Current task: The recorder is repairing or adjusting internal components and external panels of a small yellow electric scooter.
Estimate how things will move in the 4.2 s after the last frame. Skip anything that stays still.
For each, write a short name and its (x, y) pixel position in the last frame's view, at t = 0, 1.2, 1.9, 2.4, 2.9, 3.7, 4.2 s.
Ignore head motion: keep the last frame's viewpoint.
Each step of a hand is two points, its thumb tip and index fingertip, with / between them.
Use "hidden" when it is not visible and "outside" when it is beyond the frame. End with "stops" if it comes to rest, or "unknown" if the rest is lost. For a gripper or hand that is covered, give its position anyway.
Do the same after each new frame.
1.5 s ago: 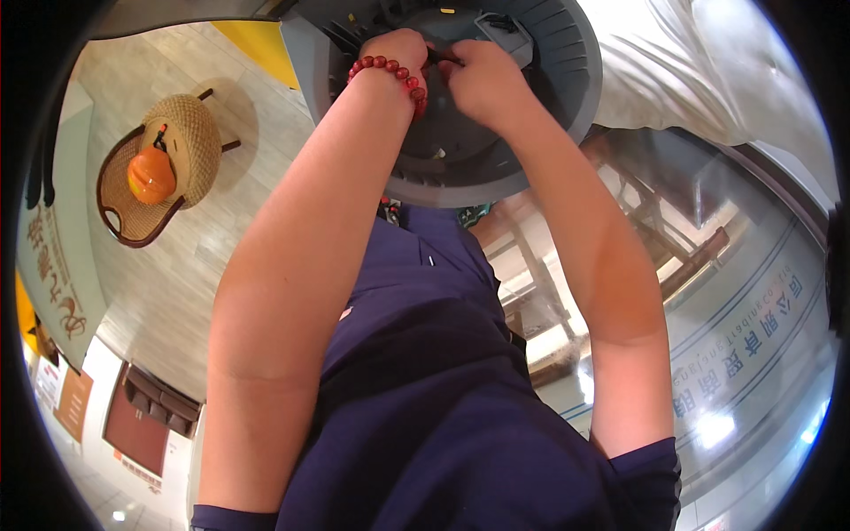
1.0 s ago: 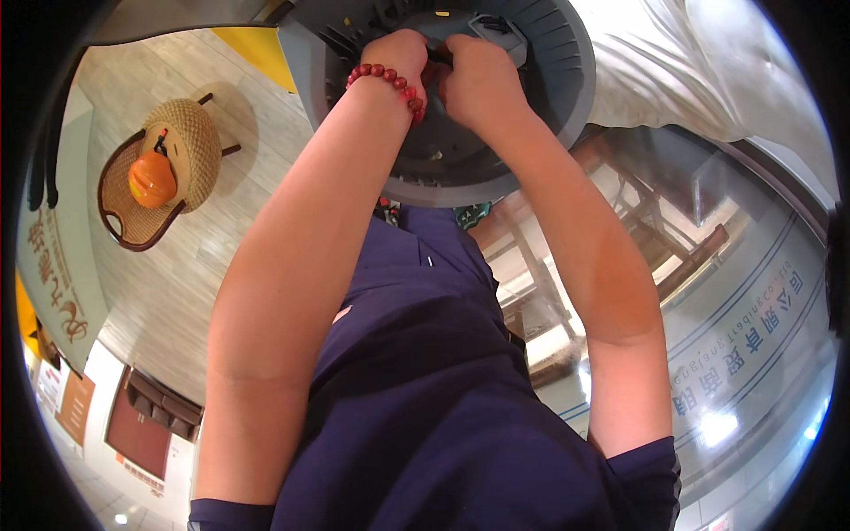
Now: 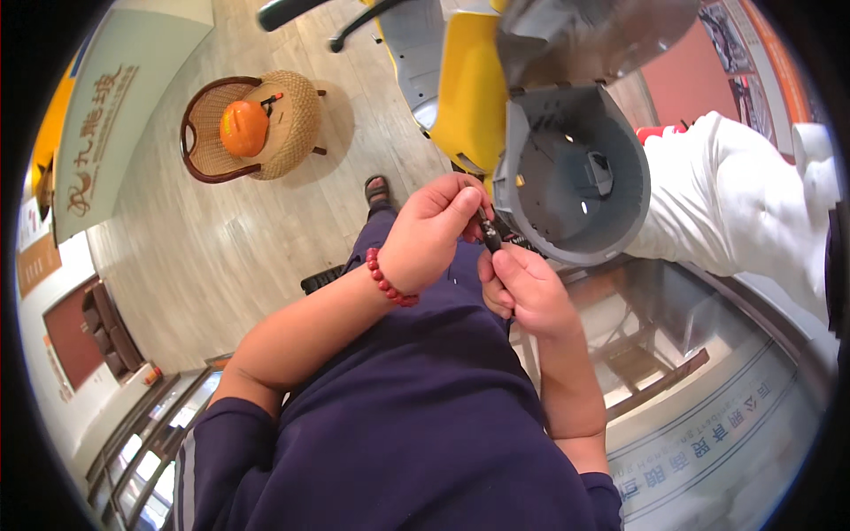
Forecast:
black L-shaped socket wrench: (491, 236) (337, 184) (324, 187) (298, 179) (223, 156) (290, 273) (323, 336)
short dark screwdriver bit: (481, 212) (271, 145) (279, 116) (265, 128) hidden hidden hidden
long silver screwdriver bit: hidden (286, 121) hidden hidden (176, 118) (275, 245) (333, 341)
left hand: (485, 203)/(492, 215) (282, 153)/(282, 153) (292, 128)/(288, 125) (293, 130)/(299, 133) (186, 116)/(195, 112) (268, 212)/(298, 192) (344, 325)/(349, 310)
right hand: (488, 266)/(481, 291) (334, 184)/(333, 196) (323, 187)/(318, 196) (296, 176)/(296, 182) (218, 169)/(223, 163) (290, 295)/(267, 269) (318, 348)/(304, 319)

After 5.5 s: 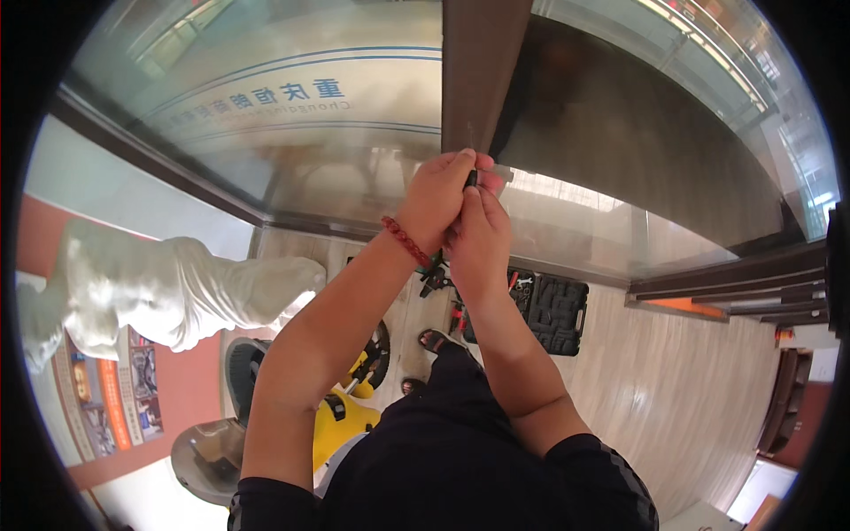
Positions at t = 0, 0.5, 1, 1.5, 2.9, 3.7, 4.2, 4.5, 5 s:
black L-shaped socket wrench: (471, 181) (463, 165) (465, 162) (471, 155) (348, 382) (266, 375) (298, 386) (298, 378) (293, 385)
long silver screwdriver bit: hidden (467, 148) (468, 148) (473, 143) (323, 389) (259, 398) (288, 400) (301, 400) (296, 402)
left hand: (470, 155)/(488, 169) (461, 168)/(476, 179) (460, 167)/(478, 176) (470, 163)/(484, 171) (328, 388)/(338, 377) (263, 394)/(264, 382) (305, 383)/(304, 375) (303, 384)/(304, 376) (292, 392)/(290, 387)
right hand: (473, 187)/(456, 195) (463, 179)/(442, 177) (465, 172)/(457, 171) (472, 171)/(451, 175) (359, 386)/(361, 385) (268, 376)/(275, 372) (287, 383)/(293, 381) (295, 384)/(302, 385) (292, 384)/(300, 382)

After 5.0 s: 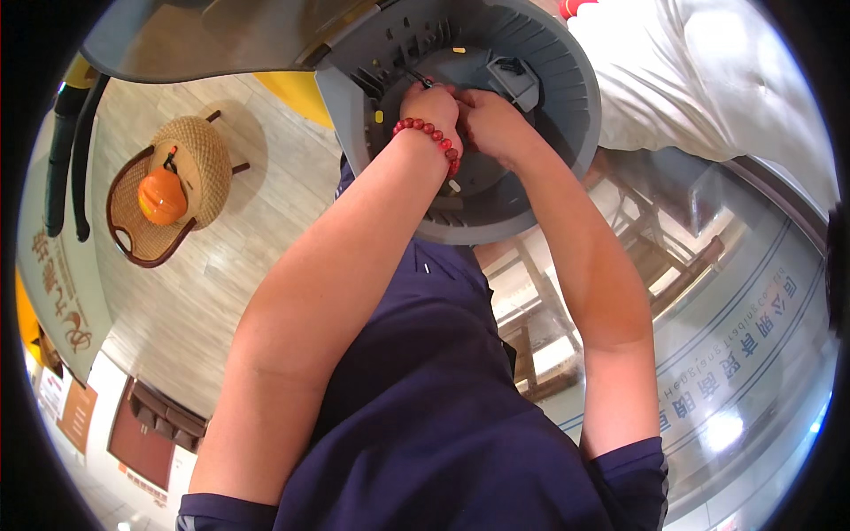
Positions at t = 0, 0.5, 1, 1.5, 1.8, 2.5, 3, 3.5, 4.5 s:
black L-shaped socket wrench: (449, 96) (449, 96) (441, 87) (463, 91) (466, 109) (464, 112) (468, 104) (464, 114) (455, 108)
left hand: (438, 85)/(448, 81) (440, 83)/(449, 85) (441, 80)/(430, 80) (440, 74)/(443, 88) (436, 79)/(438, 92) (447, 85)/(445, 95) stops
right hand: (452, 105)/(444, 107) (449, 101)/(443, 113) (452, 117)/(459, 107) (472, 115)/(486, 91) (475, 114)/(463, 120) (464, 119)/(480, 120) (468, 113)/(476, 105) (462, 104)/(476, 106) (477, 110)/(486, 102)

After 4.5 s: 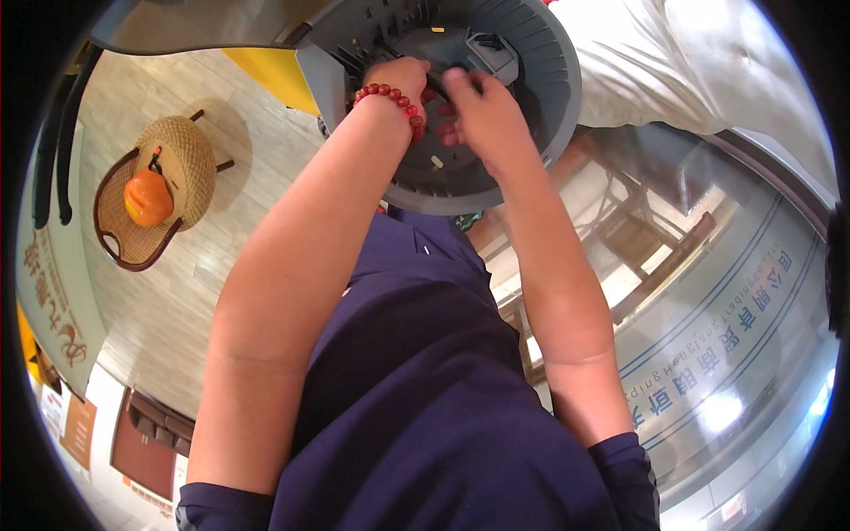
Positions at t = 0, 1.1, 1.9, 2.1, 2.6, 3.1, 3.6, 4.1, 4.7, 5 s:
black L-shaped socket wrench: (437, 86) (449, 87) (442, 92) (452, 90) (451, 77) (451, 89) (450, 93) (445, 102) (456, 86) (454, 95)
right hand: (459, 86)/(467, 79) (447, 95)/(452, 98) (452, 91)/(437, 95) (451, 93)/(462, 87) (468, 85)/(474, 79) (459, 90)/(451, 101) (468, 87)/(453, 91) (462, 96)/(452, 94) (460, 92)/(454, 92) (479, 81)/(461, 89)

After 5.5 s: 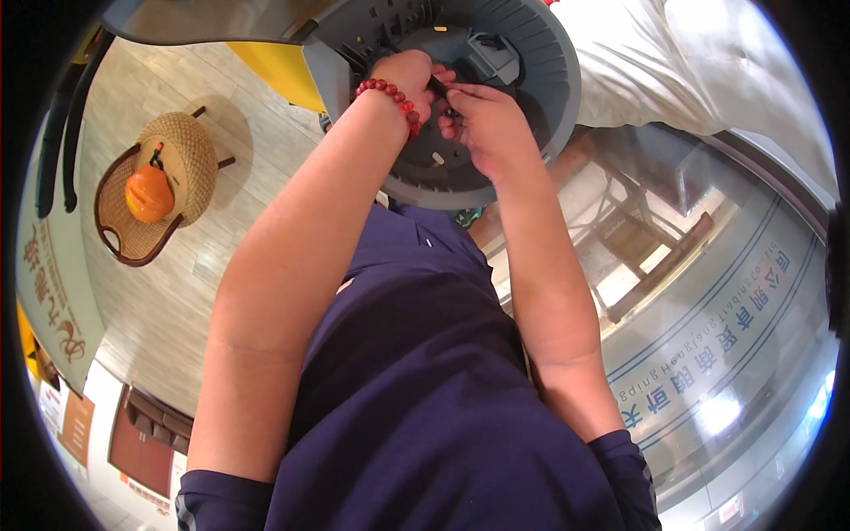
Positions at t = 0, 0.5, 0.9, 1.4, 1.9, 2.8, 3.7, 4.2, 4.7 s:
black L-shaped socket wrench: (440, 90) (445, 100) (450, 91) (449, 99) (448, 91) hidden (398, 195) (389, 190) (433, 181)
long silver screwdriver bit: hidden hidden hidden (396, 54) (399, 51) hidden (396, 110) (391, 102) (420, 99)
left hand: (427, 65)/(437, 65) (427, 63)/(428, 62) (435, 65)/(434, 69) (437, 60)/(436, 67) (441, 70)/(441, 73) (447, 138)/(451, 129) (410, 171)/(422, 155) (395, 165)/(415, 149) (439, 158)/(452, 145)
right hand: (457, 89)/(440, 94) (458, 94)/(450, 102) (466, 89)/(455, 94) (466, 93)/(453, 101) (458, 94)/(449, 102) (401, 40)/(404, 45) (399, 56)/(407, 54) (511, 66)/(515, 56) (505, 61)/(511, 52)

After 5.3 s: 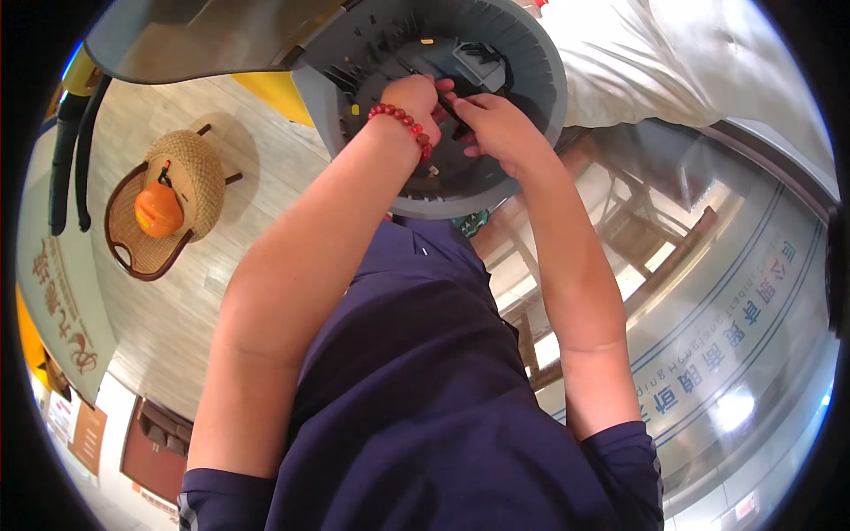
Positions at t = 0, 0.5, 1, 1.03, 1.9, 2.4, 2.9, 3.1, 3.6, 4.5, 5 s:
black L-shaped socket wrench: (449, 109) (433, 96) (440, 99) (440, 100) (442, 85) (438, 81) (447, 80) (446, 78) (434, 71) (414, 76) (415, 79)
long silver screwdriver bit: (408, 68) hidden hidden hidden hidden hidden hidden hidden (397, 53) stops
left hand: (425, 78)/(434, 80) (413, 67)/(423, 67) (418, 68)/(427, 71) (419, 67)/(427, 71) (416, 62)/(421, 67) (419, 57)/(427, 64) (426, 51)/(429, 60) (428, 67)/(422, 75) (364, 133)/(347, 110) (363, 128)/(354, 105) (360, 127)/(353, 103)
right hand: (456, 103)/(453, 111) (437, 97)/(435, 110) (446, 91)/(440, 110) (446, 91)/(441, 110) (457, 85)/(446, 108) (452, 86)/(453, 94) (478, 64)/(451, 82) (473, 65)/(448, 79) (452, 68)/(443, 63) (421, 69)/(411, 88) (425, 70)/(425, 92)

